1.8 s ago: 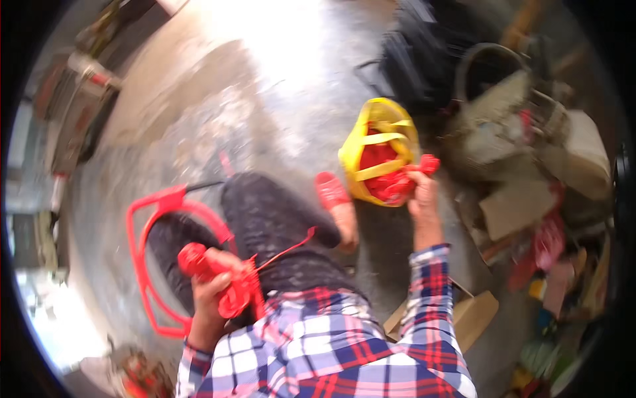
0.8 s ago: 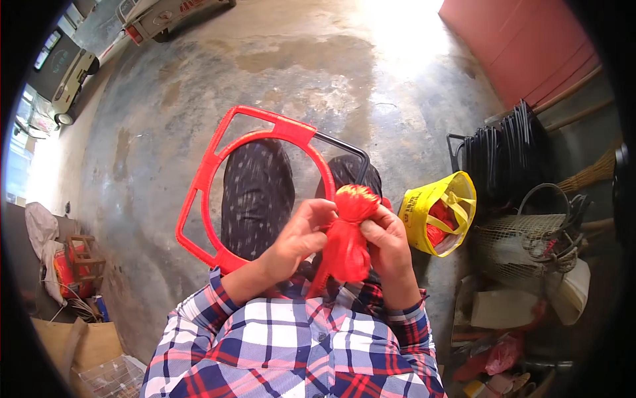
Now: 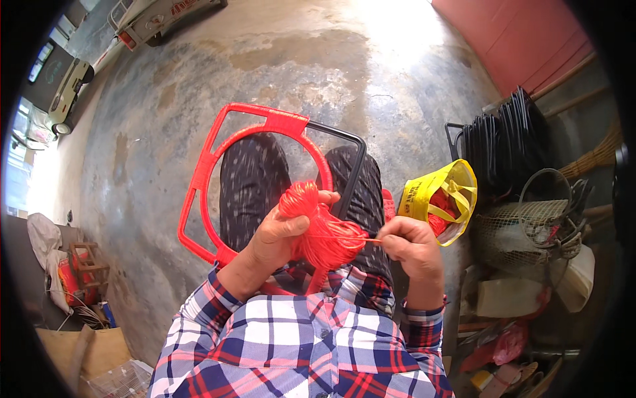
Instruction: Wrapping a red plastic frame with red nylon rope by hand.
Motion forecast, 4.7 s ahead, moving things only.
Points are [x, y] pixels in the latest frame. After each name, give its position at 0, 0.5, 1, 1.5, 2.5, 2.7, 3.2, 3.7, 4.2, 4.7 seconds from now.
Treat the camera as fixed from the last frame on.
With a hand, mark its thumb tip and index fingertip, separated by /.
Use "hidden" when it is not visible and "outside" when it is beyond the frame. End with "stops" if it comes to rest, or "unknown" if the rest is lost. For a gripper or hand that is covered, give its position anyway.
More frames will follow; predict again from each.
red nylon rope bundle: [320, 227] [298, 213] [295, 234] [286, 226] [284, 226] [290, 229] [292, 230] [306, 238] stops
left hand: [305, 219]/[327, 194] [258, 181]/[287, 180] [295, 217]/[291, 209] [286, 207]/[288, 201] [283, 206]/[289, 196] [289, 209]/[295, 200] [292, 214]/[293, 207] [314, 236]/[316, 222] [324, 229]/[323, 219] [327, 229]/[327, 219]
right hand: [384, 239]/[381, 239] [422, 241]/[416, 237] [501, 286]/[494, 284] [442, 331]/[437, 333] [365, 343]/[363, 344] [378, 347]/[371, 346] [391, 343]/[385, 342] [431, 283]/[429, 283] [353, 206]/[357, 205] [345, 211]/[352, 210]

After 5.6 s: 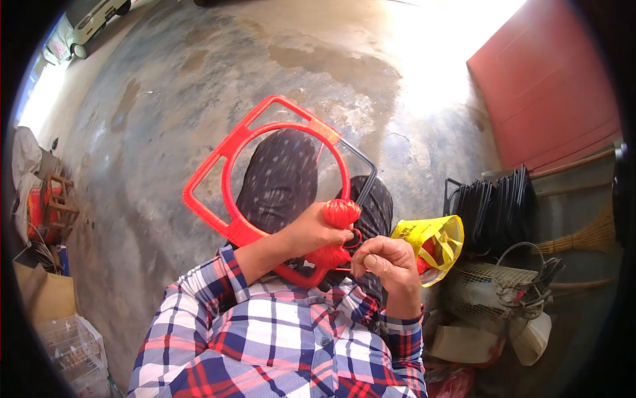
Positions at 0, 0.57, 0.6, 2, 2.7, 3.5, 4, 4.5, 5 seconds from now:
red nylon rope bundle: [335, 234] [336, 244] [336, 244] [349, 251] [341, 251] [352, 269] [345, 257] [344, 255] [340, 250]
left hand: [353, 237]/[354, 224] [351, 248]/[362, 233] [350, 247]/[361, 234] [361, 261]/[363, 235] [357, 262]/[363, 237] [350, 283]/[363, 261] [356, 274]/[362, 248] [361, 249]/[358, 238] [355, 246]/[359, 233]
right hand: [368, 257]/[358, 260] [356, 236]/[360, 232] [356, 237]/[360, 232] [368, 260]/[383, 224] [368, 274]/[374, 270] [355, 236]/[363, 241] [366, 236]/[371, 242] [351, 252]/[360, 243] [375, 251]/[374, 255]

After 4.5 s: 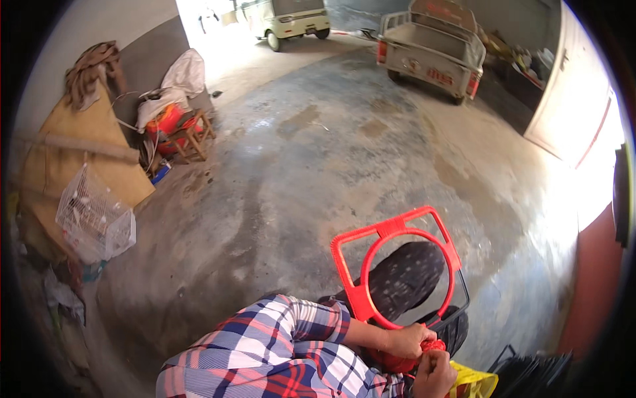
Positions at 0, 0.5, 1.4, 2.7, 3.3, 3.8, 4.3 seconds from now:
red nylon rope bundle: [412, 356] [414, 351] [416, 353] [411, 362] [420, 355] [423, 370] [421, 385]
left hand: [425, 358]/[428, 350] [425, 353]/[434, 346] [422, 357]/[423, 349] [407, 372]/[413, 361] [431, 358]/[437, 348] [407, 360]/[422, 344] [371, 337]/[393, 312]
right hand: [422, 355]/[432, 353] [437, 364]/[434, 367] [420, 356]/[425, 358] [420, 366]/[428, 365] [428, 362]/[451, 350] [439, 367]/[444, 355] [438, 377]/[436, 363]

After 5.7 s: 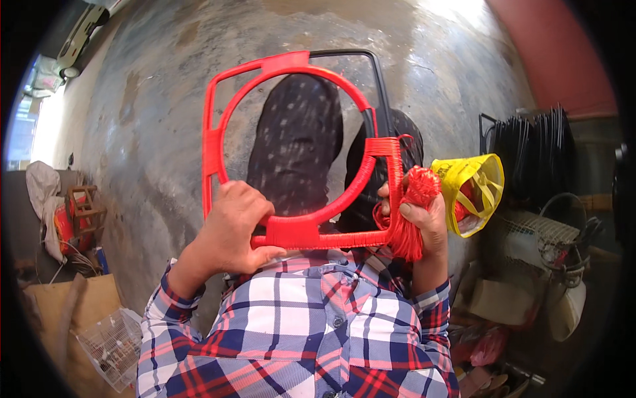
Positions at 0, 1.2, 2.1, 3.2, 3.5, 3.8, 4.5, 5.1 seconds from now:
red rope-wrapped frame with ring: [300, 149] [301, 142] [320, 143] stops
red nylon rope bundle: [410, 212] [379, 265] [379, 258] stops
left hand: [281, 252]/[271, 210] [359, 179]/[351, 178] [379, 191]/[371, 189] [340, 231]/[343, 221] [312, 223]/[331, 217] [315, 223]/[323, 222] [326, 241]/[322, 226] [337, 239]/[329, 226]
right hand: [403, 204]/[398, 178] [378, 281]/[381, 249] [384, 221]/[387, 215] [404, 211]/[399, 208] stops

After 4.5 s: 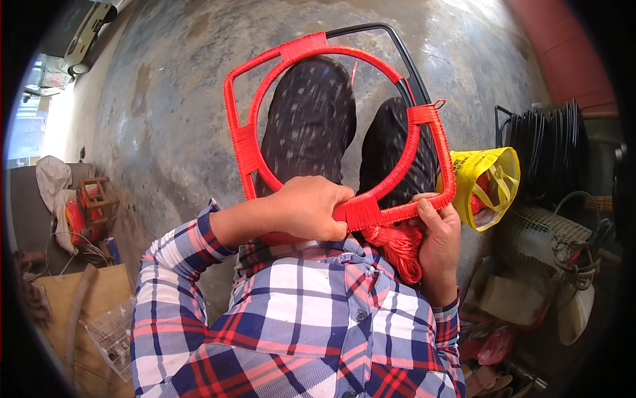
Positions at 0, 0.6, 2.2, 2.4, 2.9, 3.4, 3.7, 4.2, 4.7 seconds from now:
left hand: [343, 230]/[340, 214] [355, 229]/[346, 215] [356, 166]/[354, 192] [345, 192]/[349, 197] [347, 226]/[343, 209] [355, 229]/[348, 214] [363, 225]/[350, 211] [370, 222]/[353, 211] [355, 148]/[357, 176]
right hand: [424, 200]/[421, 196] [425, 199]/[422, 197] [430, 196]/[426, 193] [431, 196]/[427, 194] [433, 194]/[428, 191] stops

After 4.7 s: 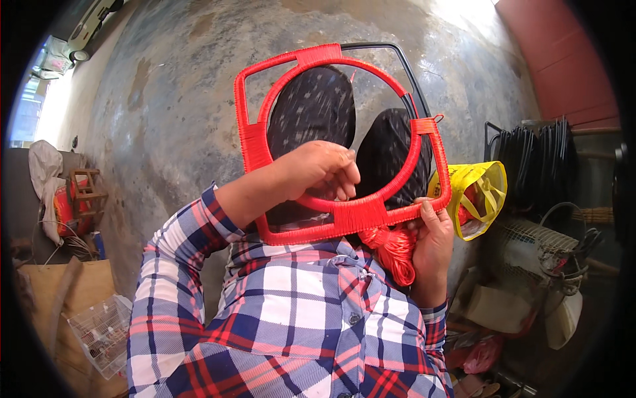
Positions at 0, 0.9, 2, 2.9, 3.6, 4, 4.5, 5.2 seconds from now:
red rope-wrapped frame with ring: [340, 139] [340, 138] [325, 144] [321, 140] [324, 146] stops
left hand: [352, 155]/[353, 182] [357, 140]/[368, 161] [368, 212]/[370, 213] [357, 183]/[367, 191] [363, 194]/[363, 204] [368, 192]/[365, 203] [371, 189]/[366, 201] [371, 183]/[370, 193]
right hand: [427, 201]/[422, 200] [424, 204]/[419, 202] [386, 252]/[400, 224] [399, 205]/[391, 205] [391, 212]/[392, 224] [392, 209]/[393, 219] [399, 200]/[398, 206] [404, 206]/[405, 213]

